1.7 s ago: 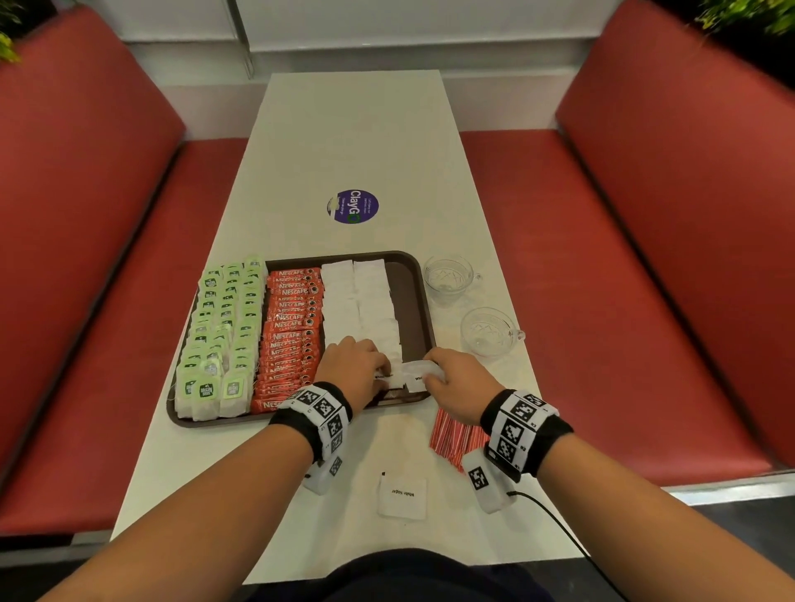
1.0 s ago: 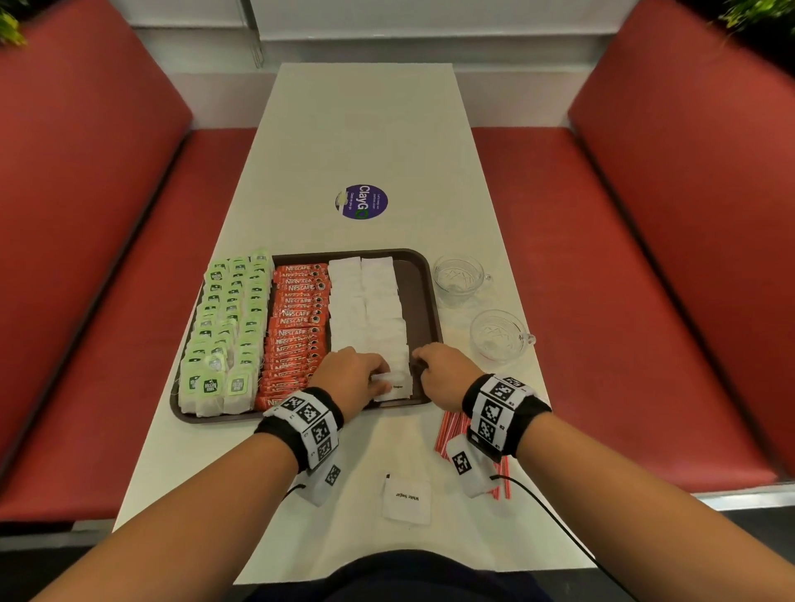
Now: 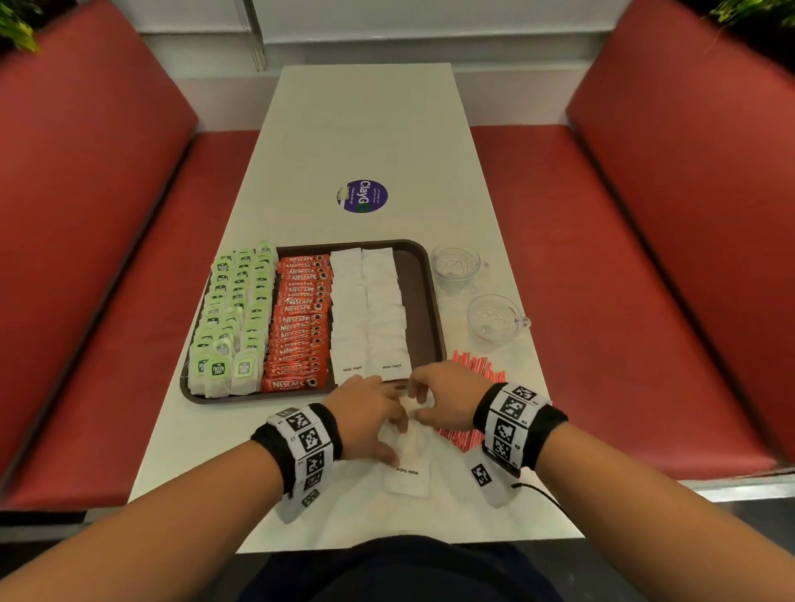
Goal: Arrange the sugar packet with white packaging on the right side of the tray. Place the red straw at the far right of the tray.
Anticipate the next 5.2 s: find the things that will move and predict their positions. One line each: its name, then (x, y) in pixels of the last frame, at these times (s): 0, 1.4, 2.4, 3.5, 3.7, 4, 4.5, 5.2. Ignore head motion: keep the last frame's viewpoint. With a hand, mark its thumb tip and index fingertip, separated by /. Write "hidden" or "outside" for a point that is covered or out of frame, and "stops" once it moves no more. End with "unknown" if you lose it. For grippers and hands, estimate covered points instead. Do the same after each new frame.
white sugar packet: (407, 474) (367, 360) (375, 345) (356, 368) stops
bundle of red straws: (476, 370) (476, 370) (476, 370) (476, 370) (476, 370) (476, 370) (482, 411) (452, 422)
bundle of red straws: (466, 437) (466, 437) (466, 437) (466, 437) (466, 437) (466, 437) (493, 437) (448, 437)
left hand: (404, 461)/(405, 428) (367, 362)/(368, 354) (380, 372)/(376, 339) (359, 373)/(354, 361) (392, 354)/(389, 348) (453, 381)/(426, 386) (490, 413)/(455, 389) (450, 421)/(440, 413)
right hand: (415, 415)/(412, 398) (379, 363)/(381, 362) (388, 344)/(390, 340) (392, 366)/(405, 331) (416, 356)/(422, 341) (506, 389)/(497, 385) (491, 434)/(481, 355) (455, 424)/(466, 409)

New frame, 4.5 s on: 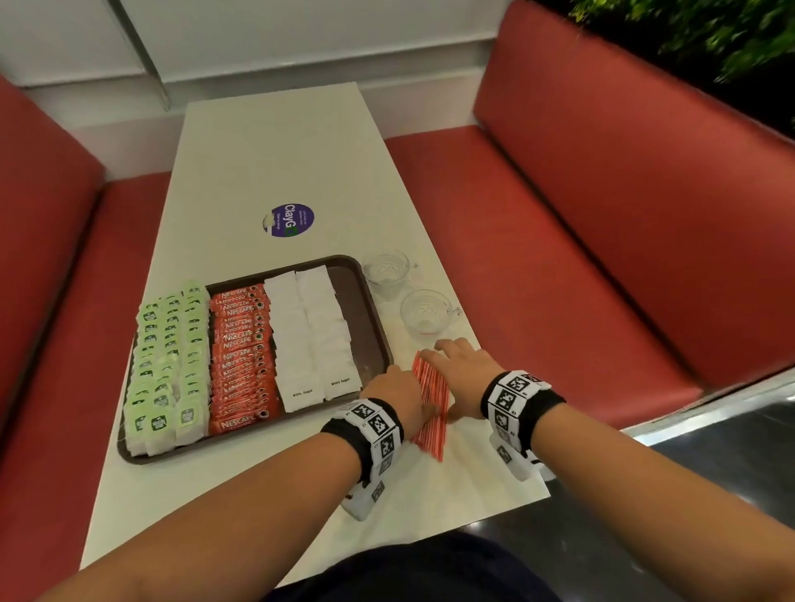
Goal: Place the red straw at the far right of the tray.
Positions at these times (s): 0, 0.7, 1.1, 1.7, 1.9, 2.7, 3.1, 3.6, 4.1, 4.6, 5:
bundle of red straws: (432, 403) (404, 422) (395, 417) (388, 398) (379, 393) (351, 370) (321, 337) (320, 329) (314, 360) (329, 287) (348, 299)
bundle of red straws: (437, 425) (404, 435) (395, 426) stops
left hand: (441, 404)/(407, 389) (405, 420)/(396, 415) (397, 415)/(389, 407) (395, 400)/(386, 393) (388, 399)/(380, 384) (386, 372)/(367, 331) (323, 301)/(326, 301) (335, 308)/(324, 346) (349, 374)/(332, 378) (348, 297)/(329, 309) (362, 293)/(346, 304)
right hand: (446, 423)/(424, 351) (411, 422)/(420, 405) (408, 415)/(408, 407) (405, 393)/(397, 388) (392, 386)/(388, 386) (363, 337)/(387, 362) (357, 306)/(369, 331) (345, 303)/(364, 332) (328, 319)/(350, 344) (387, 359)/(398, 361) (387, 382)/(392, 382)

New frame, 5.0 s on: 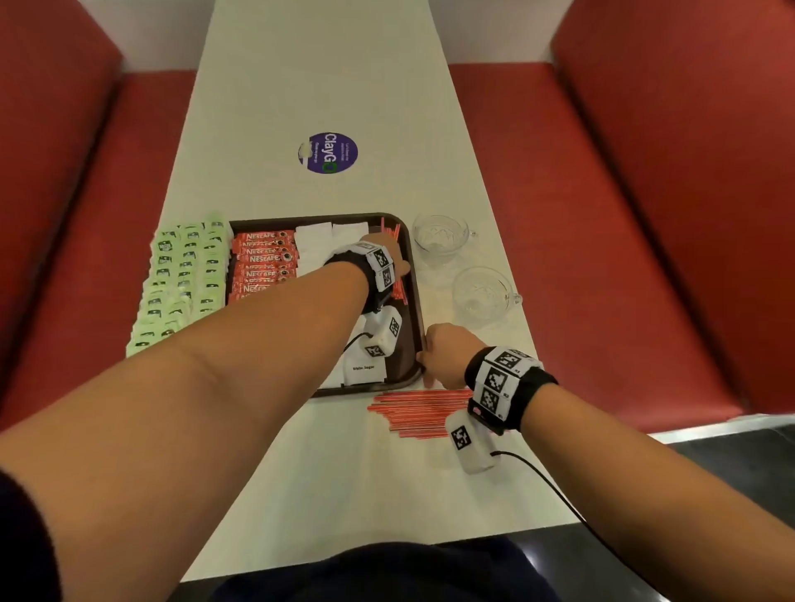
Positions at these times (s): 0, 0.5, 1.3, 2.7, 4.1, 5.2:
bundle of red straws: (422, 412) (422, 412) (422, 412) (442, 415) (438, 338) (409, 290)
left hand: (407, 257)/(386, 265) (392, 258)/(379, 254) (408, 302)/(385, 258) (423, 421)/(414, 409) (422, 349)/(419, 334) (393, 234)/(416, 269)
right hand: (424, 364)/(430, 365) (420, 355)/(427, 360) (418, 354)/(426, 357) (452, 418)/(458, 416) (447, 314)/(445, 333) (422, 253)/(435, 281)

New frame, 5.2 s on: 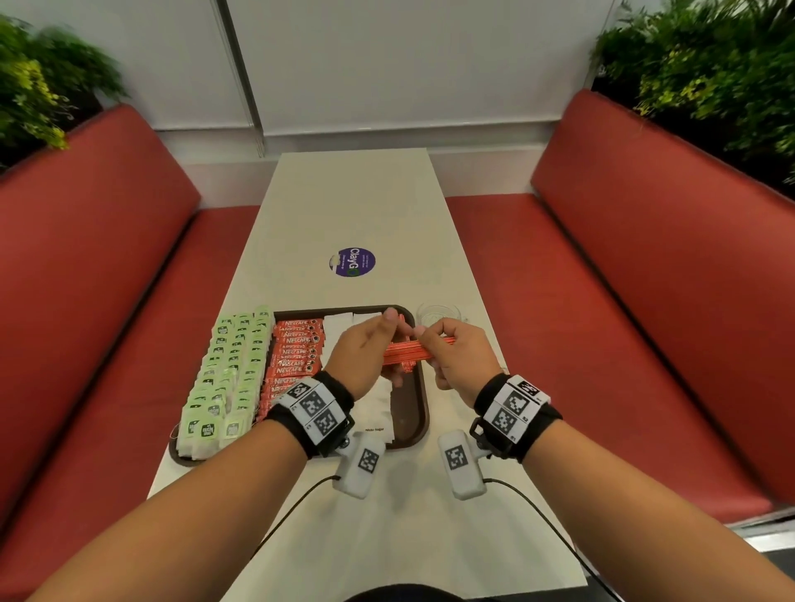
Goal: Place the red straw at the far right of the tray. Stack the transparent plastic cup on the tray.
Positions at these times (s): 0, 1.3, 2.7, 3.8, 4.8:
bundle of red straws: (407, 351) (409, 414) (393, 344) stops
brown tray of packets: (302, 381) (302, 381) (311, 380) (305, 326) (306, 320)
left hand: (395, 309)/(413, 336) (416, 395)/(399, 392) (247, 461)/(195, 391) (251, 389)/(205, 339) (450, 329)/(427, 303)
right hand: (417, 325)/(427, 345) (422, 414)/(427, 405) (378, 454)/(415, 374) (366, 383)/(399, 324) (469, 384)/(464, 332)

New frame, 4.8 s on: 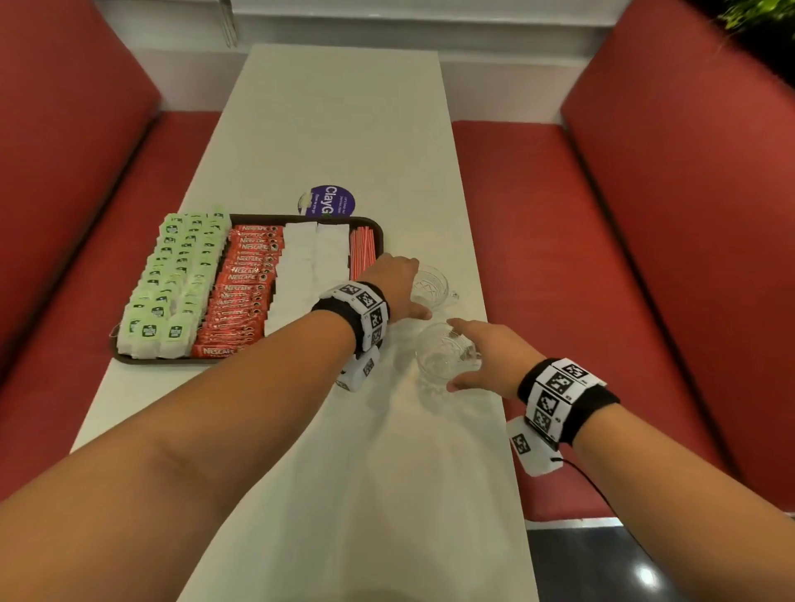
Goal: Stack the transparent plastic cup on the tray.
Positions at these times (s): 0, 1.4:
transparent plastic cup: (427, 289) (408, 240)
transparent plastic cup: (446, 355) (405, 291)
left hand: (432, 312)/(408, 273) (415, 261)/(383, 225)
right hand: (445, 388)/(448, 317) (403, 326)/(410, 261)

